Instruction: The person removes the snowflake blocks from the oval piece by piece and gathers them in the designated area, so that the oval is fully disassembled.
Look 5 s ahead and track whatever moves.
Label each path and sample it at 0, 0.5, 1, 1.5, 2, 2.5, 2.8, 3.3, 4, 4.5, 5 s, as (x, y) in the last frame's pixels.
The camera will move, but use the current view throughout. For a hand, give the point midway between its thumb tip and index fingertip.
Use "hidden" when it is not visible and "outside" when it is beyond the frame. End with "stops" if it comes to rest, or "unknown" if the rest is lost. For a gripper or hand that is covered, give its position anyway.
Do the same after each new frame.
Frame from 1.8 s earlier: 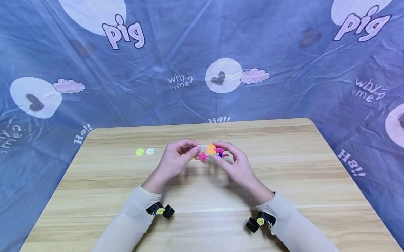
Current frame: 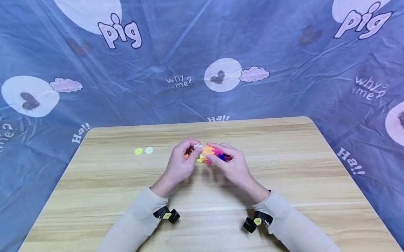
white snowflake block: (198, 148) (198, 148) (197, 146) (192, 146) (183, 149) (172, 151) (163, 152) (150, 154) (142, 160) (140, 163) (139, 162)
left hand: (206, 150) (205, 149) (201, 145) (194, 145) (184, 148) (173, 152) (164, 153) (150, 155) (142, 161) (138, 163) (137, 162)

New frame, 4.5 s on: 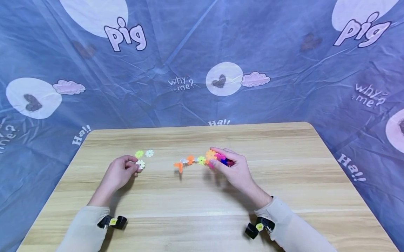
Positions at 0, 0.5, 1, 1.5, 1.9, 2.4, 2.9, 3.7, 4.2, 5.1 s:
orange snowflake block: (211, 155) (211, 155) (210, 155) (211, 155) (211, 156) (210, 157) (207, 159) (201, 156) (198, 154) (197, 154)
pink snowflake block: (220, 156) (220, 157) (220, 157) (220, 158) (220, 159) (219, 160) (216, 161) (208, 158) (205, 154) (206, 155)
blue snowflake block: (224, 162) (224, 162) (223, 163) (224, 163) (224, 164) (224, 165) (221, 165) (215, 159) stops
left hand: (139, 165) (137, 163) (136, 161) (154, 154) (175, 155) (195, 158) (204, 161) (202, 159) (203, 155) (205, 158)

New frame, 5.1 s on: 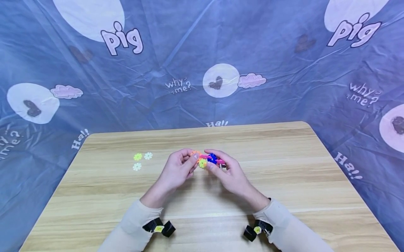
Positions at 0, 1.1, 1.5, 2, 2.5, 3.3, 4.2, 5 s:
orange snowflake block: (195, 155) (172, 152) (160, 152) (151, 155) (146, 160) (146, 163) stops
left hand: (202, 159) (175, 154) (161, 153) (151, 155) (147, 161) (145, 166) (149, 160) (171, 155)

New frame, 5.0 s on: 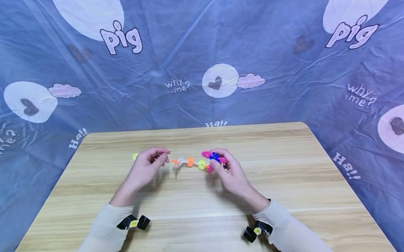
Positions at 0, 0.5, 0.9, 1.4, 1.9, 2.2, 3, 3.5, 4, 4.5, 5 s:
pink snowflake block: (206, 154) (207, 154) (207, 153) (206, 154) (205, 155) (202, 156) (200, 156) (200, 156) (199, 155) (194, 154) (181, 149)
left hand: (170, 155) (181, 156) (190, 156) (202, 156) (210, 157) (210, 159) (208, 159) (208, 159) (207, 159) (200, 157) (185, 150)
right hand: (213, 158) (214, 159) (215, 159) (214, 159) (213, 160) (211, 162) stops

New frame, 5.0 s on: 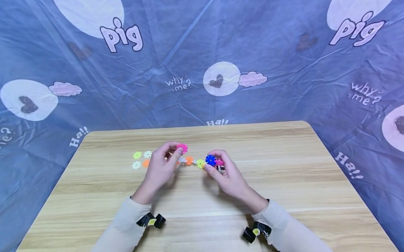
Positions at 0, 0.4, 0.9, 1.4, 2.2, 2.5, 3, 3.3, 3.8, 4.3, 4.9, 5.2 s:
pink snowflake block: (182, 148) (170, 146) (161, 145) (155, 146) (157, 150) stops
blue snowflake block: (210, 160) (210, 160) (210, 160) (209, 161) (209, 162) (210, 162) (209, 160) (210, 160) (209, 161) (203, 160) (196, 155) (195, 155)
left hand: (186, 149) (171, 145) (161, 146) (154, 146) (157, 149) (157, 151) (165, 150) (182, 153) (203, 161) (203, 163) (196, 157) (200, 158)

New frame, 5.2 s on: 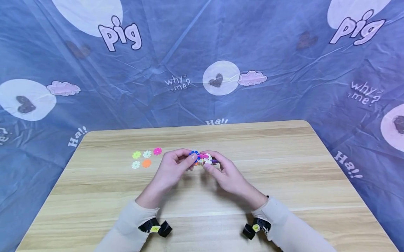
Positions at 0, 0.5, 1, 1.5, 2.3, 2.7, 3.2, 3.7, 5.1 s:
blue snowflake block: (194, 155) (193, 156) (189, 155) (172, 151) (157, 153) (157, 157) (159, 161) stops
left hand: (199, 158) (199, 159) (195, 156) (174, 151) (157, 154) (157, 157) (158, 161) (165, 157) (200, 154)

